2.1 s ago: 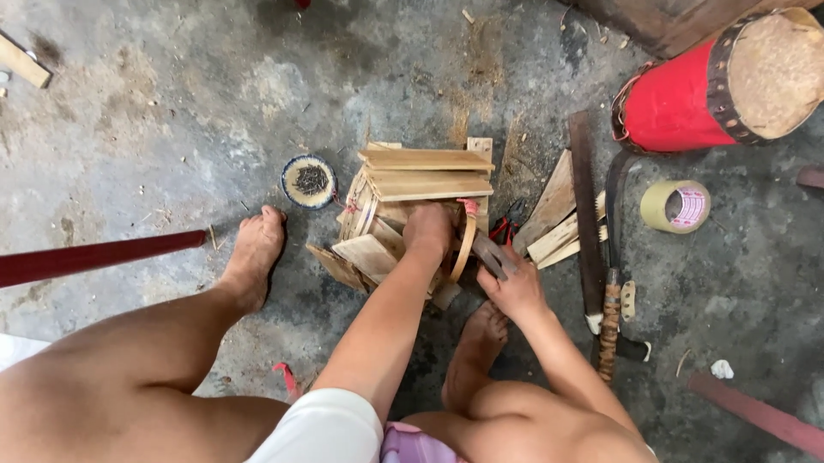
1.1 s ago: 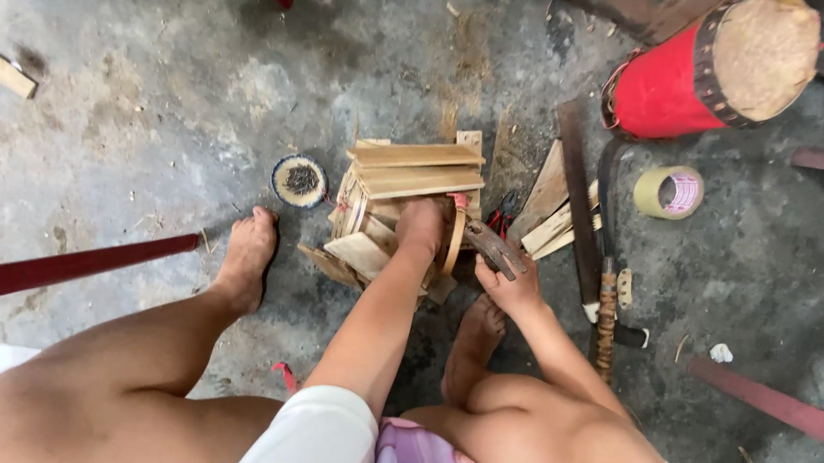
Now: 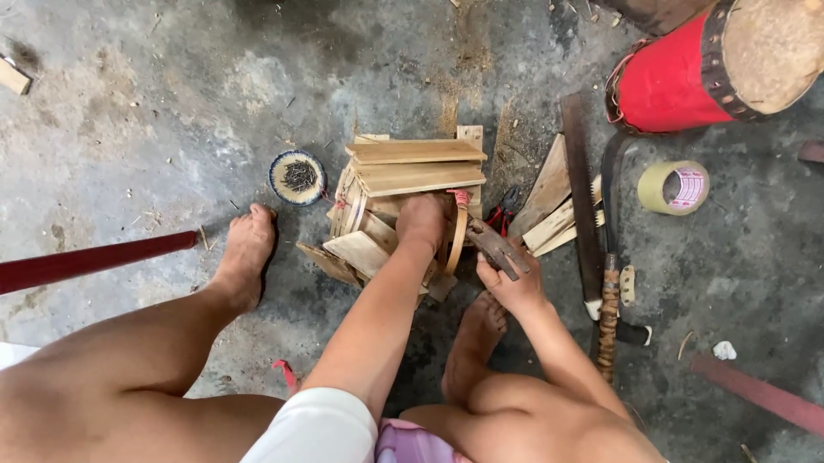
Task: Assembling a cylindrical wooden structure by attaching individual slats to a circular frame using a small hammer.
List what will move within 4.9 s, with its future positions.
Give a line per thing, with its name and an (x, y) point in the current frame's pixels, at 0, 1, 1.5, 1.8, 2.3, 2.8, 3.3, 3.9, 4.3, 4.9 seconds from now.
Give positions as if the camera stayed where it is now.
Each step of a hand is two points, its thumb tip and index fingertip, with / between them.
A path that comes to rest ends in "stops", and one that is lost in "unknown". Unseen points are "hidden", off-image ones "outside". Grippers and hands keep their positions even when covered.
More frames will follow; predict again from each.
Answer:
claw hammer with black handle: (497, 251) (552, 249) (552, 251) (551, 250) (562, 259) (494, 242) (491, 241) (550, 248) (542, 278) (547, 289)
wooden slat and hoop assembly: (397, 210) (396, 205) (400, 204) (403, 202) (398, 205) (398, 204) (397, 205) (396, 207) (417, 230) (409, 226)
left hand: (434, 206)/(435, 217) (456, 216)/(442, 211) (439, 216)/(439, 212) (449, 218)/(451, 214) (445, 214)/(445, 213) (435, 220)/(440, 220) (433, 216)/(439, 219) (441, 225)/(443, 228) (380, 235)/(392, 238) (368, 223)/(369, 226)
right hand: (477, 256)/(486, 243) (541, 265)/(559, 261) (538, 266)/(557, 264) (537, 264)/(556, 261) (532, 253)/(538, 238) (470, 245)/(482, 244) (464, 241)/(478, 233) (534, 262)/(556, 248) (533, 285)/(550, 285) (497, 262)/(501, 256)

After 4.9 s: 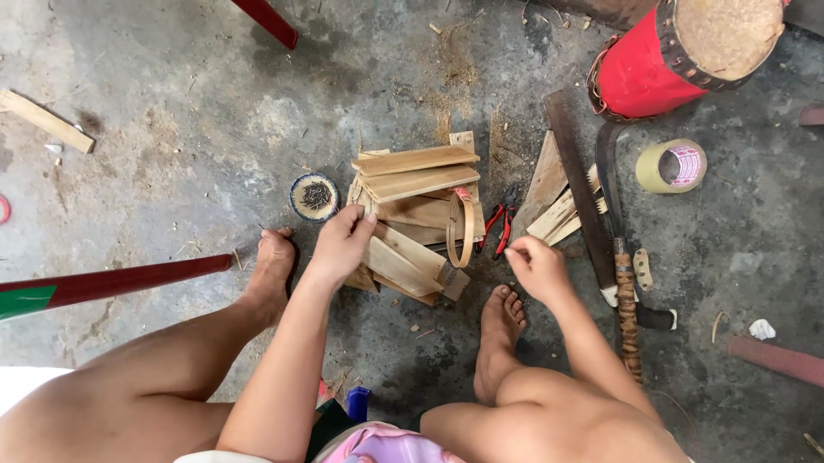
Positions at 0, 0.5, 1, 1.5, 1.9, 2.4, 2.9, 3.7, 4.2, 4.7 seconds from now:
left hand: (375, 221)/(377, 225) (365, 205)/(381, 214) (346, 193)/(359, 201) (342, 188)/(352, 199) (355, 190)/(366, 202) (314, 185)/(323, 191) (353, 185)/(353, 165) (370, 190)/(352, 170) (367, 184)/(352, 168) (325, 177)/(332, 172)
right hand: (507, 255)/(511, 249) (490, 239)/(478, 235) (484, 218)/(482, 206) (451, 183)/(451, 161) (440, 184)/(444, 164) (459, 189)/(461, 177) (466, 187)/(465, 177) (470, 182)/(459, 173) (464, 185)/(469, 174) (466, 185)/(478, 172)

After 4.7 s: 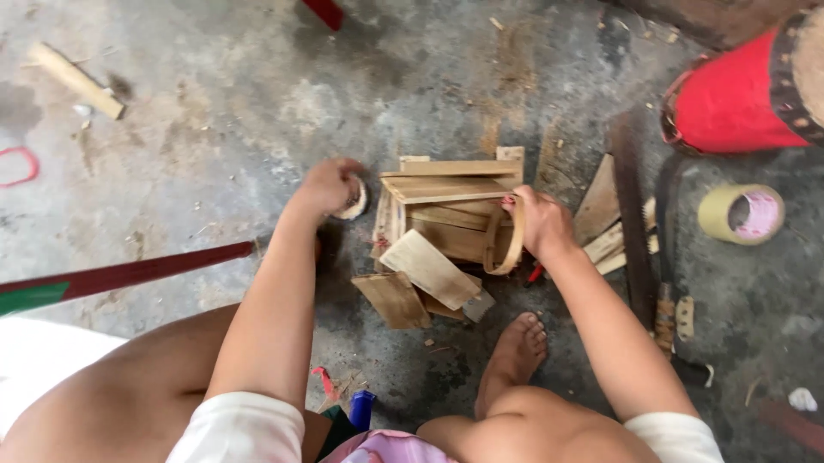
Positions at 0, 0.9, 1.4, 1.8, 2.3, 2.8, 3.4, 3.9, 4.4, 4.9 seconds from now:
wooden slat and hoop assembly: (444, 235) (442, 232) (437, 232) (436, 230) (442, 226) (431, 231) (431, 228) (430, 226) (430, 227) (435, 233)
left hand: (354, 183)/(362, 175) (344, 204)/(338, 204) (366, 170)/(362, 156) (528, 211)/(523, 204) (484, 225)/(481, 223) (489, 213)/(492, 213) (487, 217)/(488, 218) (483, 219)/(489, 219) (486, 219)/(493, 219) (487, 220)/(499, 221)
right hand: (506, 208)/(521, 194) (503, 202)/(516, 191) (509, 203)/(511, 194) (514, 204)/(513, 192) (522, 199)/(511, 191) (511, 197)/(512, 193) (511, 198)/(511, 192) (508, 197)/(510, 192) (513, 202)/(514, 184) (594, 304)/(609, 309)

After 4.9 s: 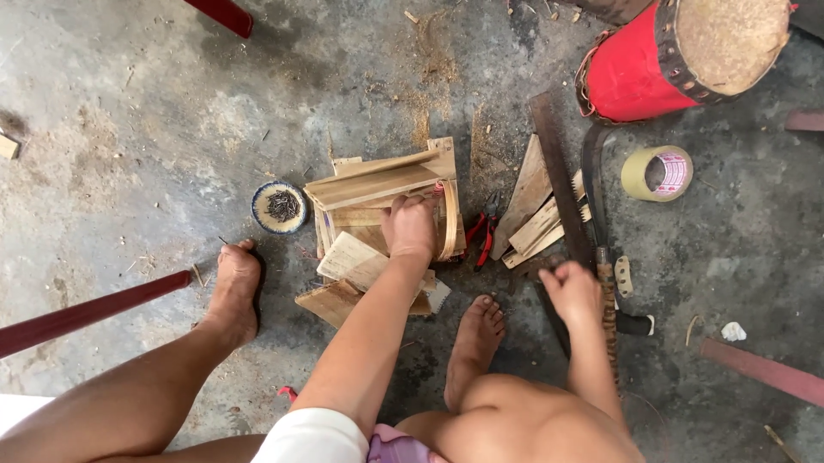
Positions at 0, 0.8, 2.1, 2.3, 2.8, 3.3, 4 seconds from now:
claw hammer with black handle: hidden (548, 259) (482, 232) (482, 228) (476, 229) (485, 226) (485, 224)
right hand: (541, 276)/(556, 279) (536, 261)/(535, 263) (459, 236)/(471, 230) (457, 239)/(479, 230) (455, 232)/(470, 224) (453, 229)/(463, 209) (458, 226)/(462, 206)

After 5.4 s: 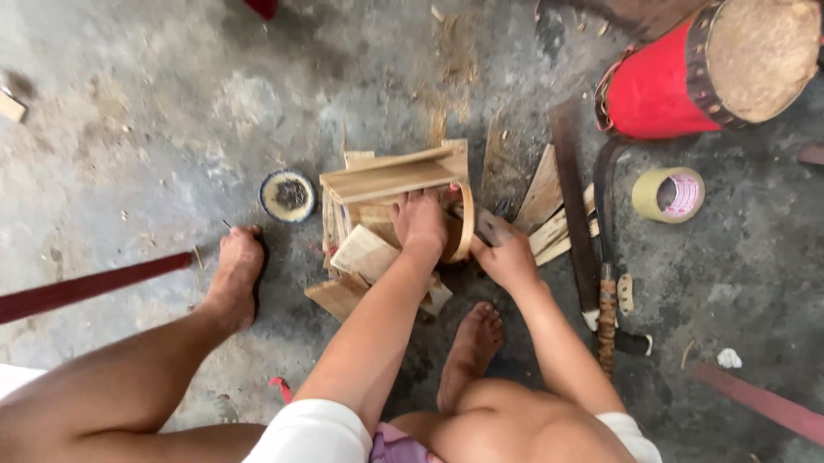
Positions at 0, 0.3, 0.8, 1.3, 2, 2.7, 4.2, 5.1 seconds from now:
claw hammer with black handle: (488, 229) (543, 263) (546, 313) hidden hidden hidden (559, 288) (559, 288)
wooden slat and hoop assembly: (386, 224) (391, 224) (394, 241) (393, 247) (393, 255) (391, 252) (388, 232) (396, 230)
left hand: (431, 209)/(435, 197) (440, 245)/(438, 225) (286, 207)/(286, 195) (340, 227)/(317, 173) (342, 203)/(334, 188) (344, 191)/(338, 188) (343, 179)/(335, 177) (359, 195)/(342, 170)
right hand: (466, 235)/(479, 219) (533, 265)/(544, 263) (538, 294)/(549, 295) (448, 282)/(450, 251) (453, 288)/(444, 282) (454, 290)/(449, 282) (470, 170)/(466, 153) (470, 271)/(459, 266)

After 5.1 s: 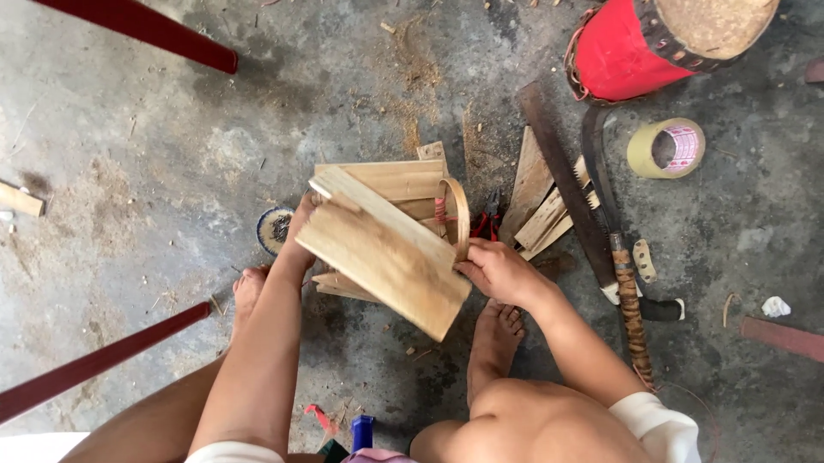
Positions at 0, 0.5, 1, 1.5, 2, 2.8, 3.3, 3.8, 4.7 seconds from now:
wooden slat and hoop assembly: (384, 238) (387, 230) (392, 231) (396, 226) stops
left hand: (346, 210)/(328, 189) (333, 187)/(314, 146) (412, 263)/(451, 205) (430, 201)/(438, 149) (432, 191)/(433, 191) (424, 179)/(429, 174) (431, 178)/(437, 162) (415, 161)/(421, 152) (340, 220)/(333, 198)
right hand: (464, 266)/(454, 262) (464, 252)/(451, 253) (468, 251)/(456, 251) (461, 260)/(456, 259) (461, 263)/(459, 264) (467, 259)/(460, 261) (469, 258)/(460, 257) (464, 268)/(456, 267) (481, 229)/(468, 205)

